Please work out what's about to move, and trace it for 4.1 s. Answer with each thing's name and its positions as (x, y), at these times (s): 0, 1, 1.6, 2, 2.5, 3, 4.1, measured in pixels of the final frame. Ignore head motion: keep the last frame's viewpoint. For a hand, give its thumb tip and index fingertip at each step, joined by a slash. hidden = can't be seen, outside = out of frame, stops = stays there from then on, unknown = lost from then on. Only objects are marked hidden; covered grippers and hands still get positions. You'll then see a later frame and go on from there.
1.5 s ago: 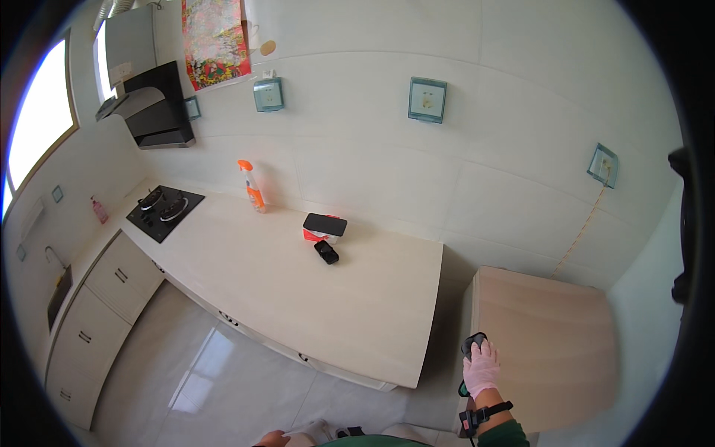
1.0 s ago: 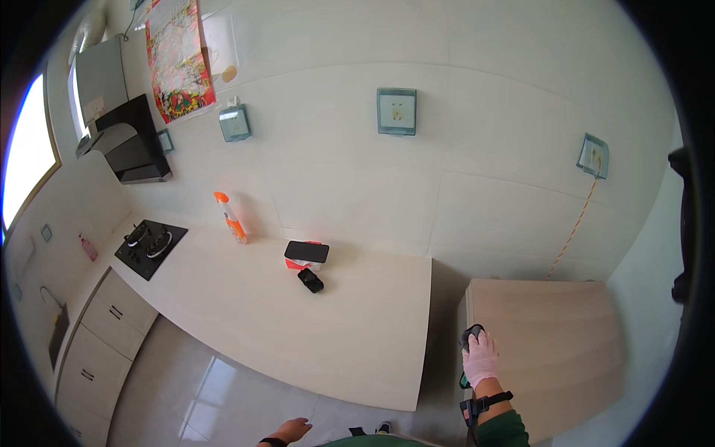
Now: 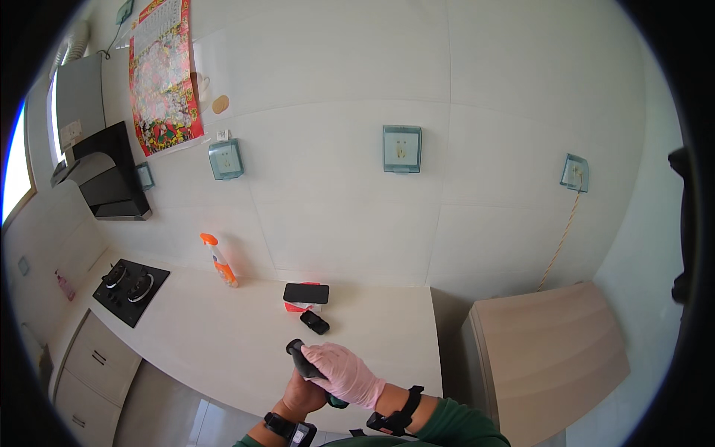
dark gray and green cleaning cloth: (309, 367) (284, 361) (274, 373) (280, 371) (286, 369) (307, 347) (327, 111)
left hand: (301, 355)/(331, 348) (281, 355)/(289, 349) (271, 366)/(274, 360) (280, 366)/(282, 359) (287, 364)/(287, 357) (309, 344)/(313, 337) (323, 120)/(329, 96)
right hand: (312, 376)/(305, 348) (356, 376)/(368, 353) (377, 388)/(388, 369) (385, 396)/(397, 384) (386, 401)/(398, 387) (388, 406)/(395, 390) (390, 409)/(393, 391)

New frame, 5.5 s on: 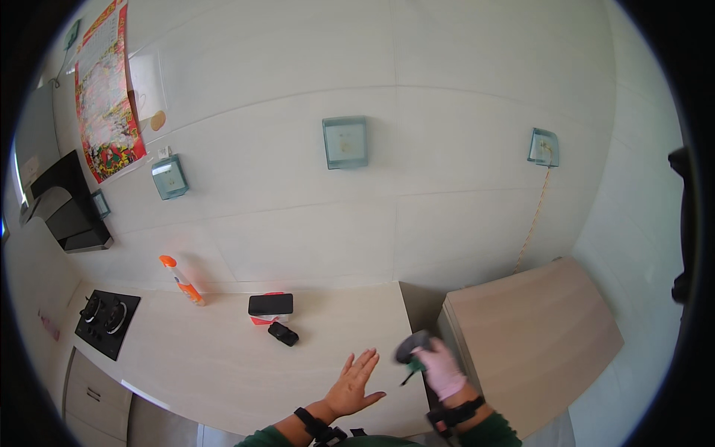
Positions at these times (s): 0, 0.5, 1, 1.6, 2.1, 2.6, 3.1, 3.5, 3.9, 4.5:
dark gray and green cleaning cloth: (414, 349) (502, 371) (470, 316) (463, 295) (470, 330) (546, 383) (500, 336) (477, 325) (521, 332) (505, 343)
left hand: (380, 393)/(371, 355) (306, 416)/(287, 398) (313, 420)/(293, 402) (314, 421)/(295, 404) (315, 416)/(295, 399) (313, 418)/(293, 399) (315, 415)/(296, 398) (314, 416)/(297, 397) (314, 424)/(299, 404) (315, 426)/(299, 405)
right hand: (416, 355)/(414, 345) (484, 382)/(500, 364) (454, 328)/(465, 313) (447, 302)/(456, 289) (456, 343)/(465, 325) (535, 384)/(550, 373) (486, 338)/(500, 328) (462, 334)/(474, 320) (512, 330)/(525, 323) (491, 346)/(505, 335)

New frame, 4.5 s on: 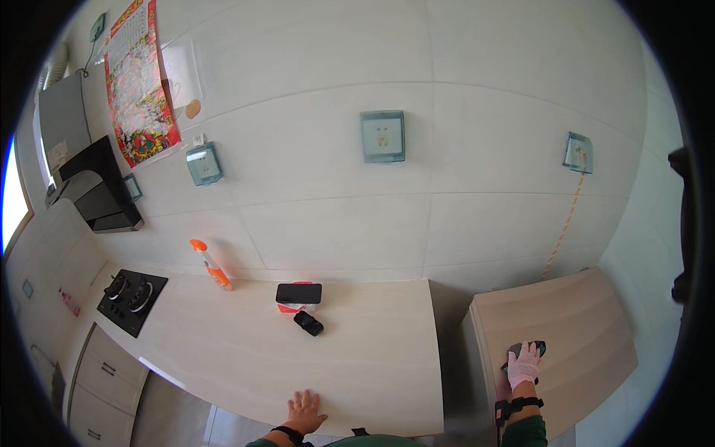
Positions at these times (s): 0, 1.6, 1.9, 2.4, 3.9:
dark gray and green cleaning cloth: (525, 351) (490, 311) (501, 332) (563, 377) (502, 363)
right hand: (511, 353)/(527, 343) (476, 321)/(485, 307) (485, 341)/(495, 328) (552, 375)/(566, 367) (483, 378)/(496, 361)

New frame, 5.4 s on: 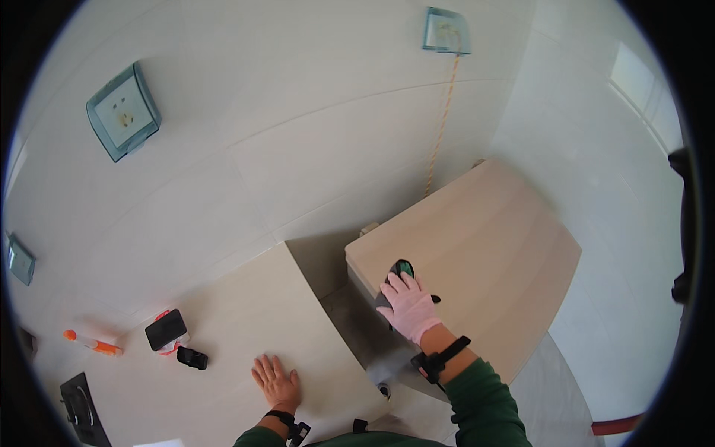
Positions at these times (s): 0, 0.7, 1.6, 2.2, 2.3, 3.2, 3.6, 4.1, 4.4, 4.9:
dark gray and green cleaning cloth: (398, 278) (381, 256) (381, 254) (388, 272) (387, 270) (374, 270) stops
right hand: (381, 308)/(386, 286) (366, 282)/(371, 261) (367, 278)/(372, 260) (375, 298)/(380, 279) (373, 296)/(377, 276) (368, 302)/(364, 280) stops

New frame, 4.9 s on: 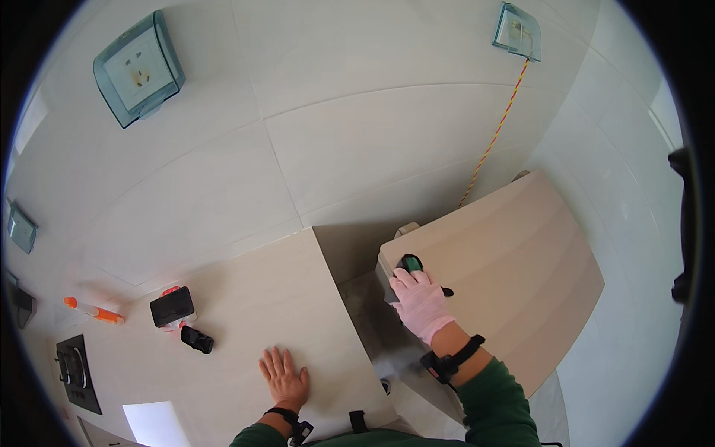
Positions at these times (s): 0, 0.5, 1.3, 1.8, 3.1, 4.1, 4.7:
dark gray and green cleaning cloth: (406, 270) (398, 261) (412, 281) (420, 287) (408, 270) (396, 251) (416, 275)
right hand: (395, 303)/(395, 282) (389, 293)/(387, 270) (403, 314)/(403, 291) (401, 317)/(407, 296) (396, 307)/(393, 278) (384, 285)/(383, 257) (401, 311)/(404, 285)

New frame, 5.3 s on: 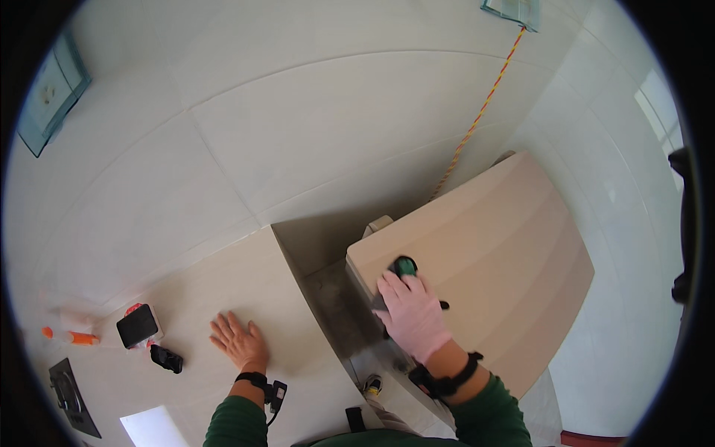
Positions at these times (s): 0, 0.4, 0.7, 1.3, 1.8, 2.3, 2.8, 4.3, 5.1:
dark gray and green cleaning cloth: (398, 276) (400, 279) (398, 279) (390, 258) (392, 259) (393, 254) (402, 265) (381, 255) (380, 256)
right hand: (379, 312)/(382, 281) (381, 313)/(386, 284) (380, 314)/(384, 282) (375, 296)/(375, 265) (378, 302)/(383, 268) (367, 295)/(385, 259) (375, 299)/(391, 268) (357, 293)/(367, 266) (354, 291)/(363, 264)

